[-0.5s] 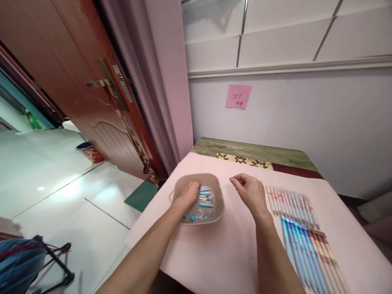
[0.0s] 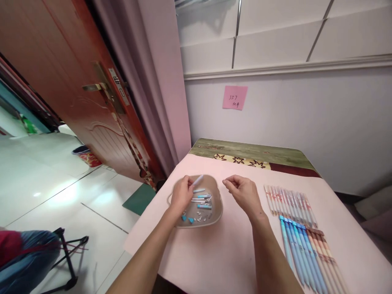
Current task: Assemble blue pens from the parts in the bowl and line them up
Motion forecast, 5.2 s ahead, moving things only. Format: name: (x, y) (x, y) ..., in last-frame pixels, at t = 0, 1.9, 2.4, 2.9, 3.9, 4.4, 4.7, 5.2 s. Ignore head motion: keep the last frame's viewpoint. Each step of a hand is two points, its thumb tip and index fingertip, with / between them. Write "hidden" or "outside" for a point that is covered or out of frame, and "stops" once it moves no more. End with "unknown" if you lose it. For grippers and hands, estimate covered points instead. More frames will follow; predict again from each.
pale lavender pen barrel: (197, 181) (224, 179) (225, 179) (226, 179) (216, 183) (223, 180) stops
right hand: (224, 182)/(224, 186) (227, 173)/(224, 176) (228, 173)/(225, 176) (228, 173)/(225, 176) (215, 183)/(217, 176) (224, 177)/(223, 179) (219, 181)/(221, 180) (220, 178)/(221, 180)

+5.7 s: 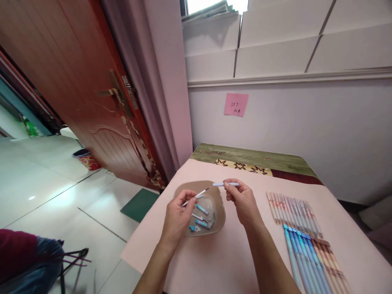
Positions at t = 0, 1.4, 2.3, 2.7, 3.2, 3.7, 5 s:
pale lavender pen barrel: (225, 185) (216, 189) (226, 184) (223, 185) (222, 185) (223, 186) (169, 219)
white ink refill: (196, 197) (213, 176) (228, 171) (224, 172) (223, 173) (223, 174) (162, 205)
left hand: (197, 198)/(197, 198) (188, 183)/(188, 180) (195, 201)/(197, 203) (189, 214)/(193, 214) (191, 218)/(194, 218) (199, 224)/(201, 217) (168, 210)/(169, 208)
right hand: (225, 184)/(224, 184) (217, 191)/(215, 192) (225, 185)/(224, 185) (222, 187)/(221, 187) (222, 188)/(221, 188) (223, 188)/(222, 188) (209, 198)/(208, 199)

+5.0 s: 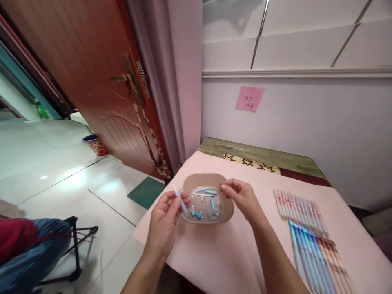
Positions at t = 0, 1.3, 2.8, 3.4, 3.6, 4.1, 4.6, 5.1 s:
pale lavender pen barrel: (183, 204) (166, 219) (160, 215) (164, 214) stops
blue and lavender pen upper barrel: (213, 207) (201, 193) (171, 208) (176, 209) stops
left hand: (183, 196)/(182, 194) (181, 214)/(183, 213) (173, 208)/(171, 201) (178, 208)/(175, 199) stops
right hand: (220, 187)/(218, 189) (202, 196)/(203, 195) (207, 196)/(205, 197) (216, 205)/(215, 203) (208, 213)/(206, 212) (221, 188)/(219, 190) (210, 188)/(207, 188) (210, 190)/(208, 190)

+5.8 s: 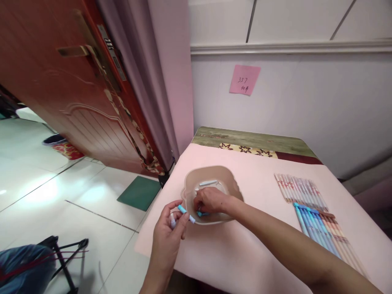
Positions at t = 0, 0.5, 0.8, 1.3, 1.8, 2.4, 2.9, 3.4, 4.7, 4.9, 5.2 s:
pale lavender pen barrel: (173, 221) (174, 222) (172, 224) (172, 224) (173, 225) (177, 233) (186, 245) (201, 257) (171, 233) (174, 230) (174, 229)
blue and lavender pen upper barrel: (186, 214) (187, 215) (186, 216) (185, 216) (186, 219) (197, 225) (208, 235) (221, 241) (187, 219) (191, 217) (191, 218)
small clear click part: hidden hidden hidden hidden hidden (213, 220) (221, 232) hidden hidden hidden hidden
left hand: (188, 211)/(182, 203) (189, 212)/(183, 203) (189, 214)/(182, 204) (188, 214)/(181, 210) (192, 218)/(183, 218) (203, 224)/(197, 218) (212, 233)/(208, 228) (228, 248)/(227, 239) (192, 222)/(188, 218) (194, 221)/(191, 216) (193, 220)/(192, 217)
right hand: (203, 207)/(198, 208) (223, 189)/(220, 189) (217, 193)/(213, 194) (225, 198)/(223, 196) (224, 198)/(222, 196) (217, 222)/(217, 218) (224, 235)/(224, 230) (225, 241)/(222, 236) (226, 192)/(221, 194) (222, 202)/(218, 203) (210, 214)/(208, 211)

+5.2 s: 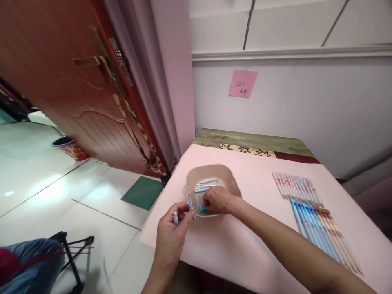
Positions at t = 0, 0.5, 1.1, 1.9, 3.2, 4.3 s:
pale lavender pen barrel: (176, 219) (179, 220) (172, 220) (173, 217) (178, 221) (192, 236)
blue and lavender pen upper barrel: (192, 209) (196, 212) (190, 210) (191, 206) (195, 211) (211, 223)
left hand: (193, 211)/(192, 209) (199, 212)/(196, 209) (193, 211)/(189, 206) (193, 208)/(190, 203) (198, 213)/(194, 209) (213, 229)/(211, 227)
right hand: (210, 209)/(208, 207) (221, 199)/(218, 198) (221, 190)/(218, 191) (220, 181)/(217, 183) (212, 181)/(210, 181) (217, 217)/(214, 217)

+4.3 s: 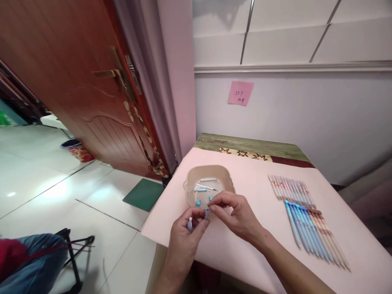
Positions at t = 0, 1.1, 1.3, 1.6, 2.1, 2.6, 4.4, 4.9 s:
pale lavender pen barrel: (190, 225) (183, 216) (183, 216) (183, 219) (185, 220) (188, 228) (174, 220) (171, 222)
blue and lavender pen upper barrel: (207, 214) (198, 206) (198, 208) (198, 210) (199, 208) (206, 221) (191, 212) (188, 212)
small clear click part: hidden hidden hidden hidden (209, 199) (206, 215) hidden hidden
left hand: (208, 219)/(207, 217) (199, 209)/(198, 207) (200, 210)/(197, 209) (200, 213)/(196, 211) (202, 213)/(199, 207) (206, 221)/(205, 218) (193, 212)/(190, 209) (191, 213)/(187, 210)

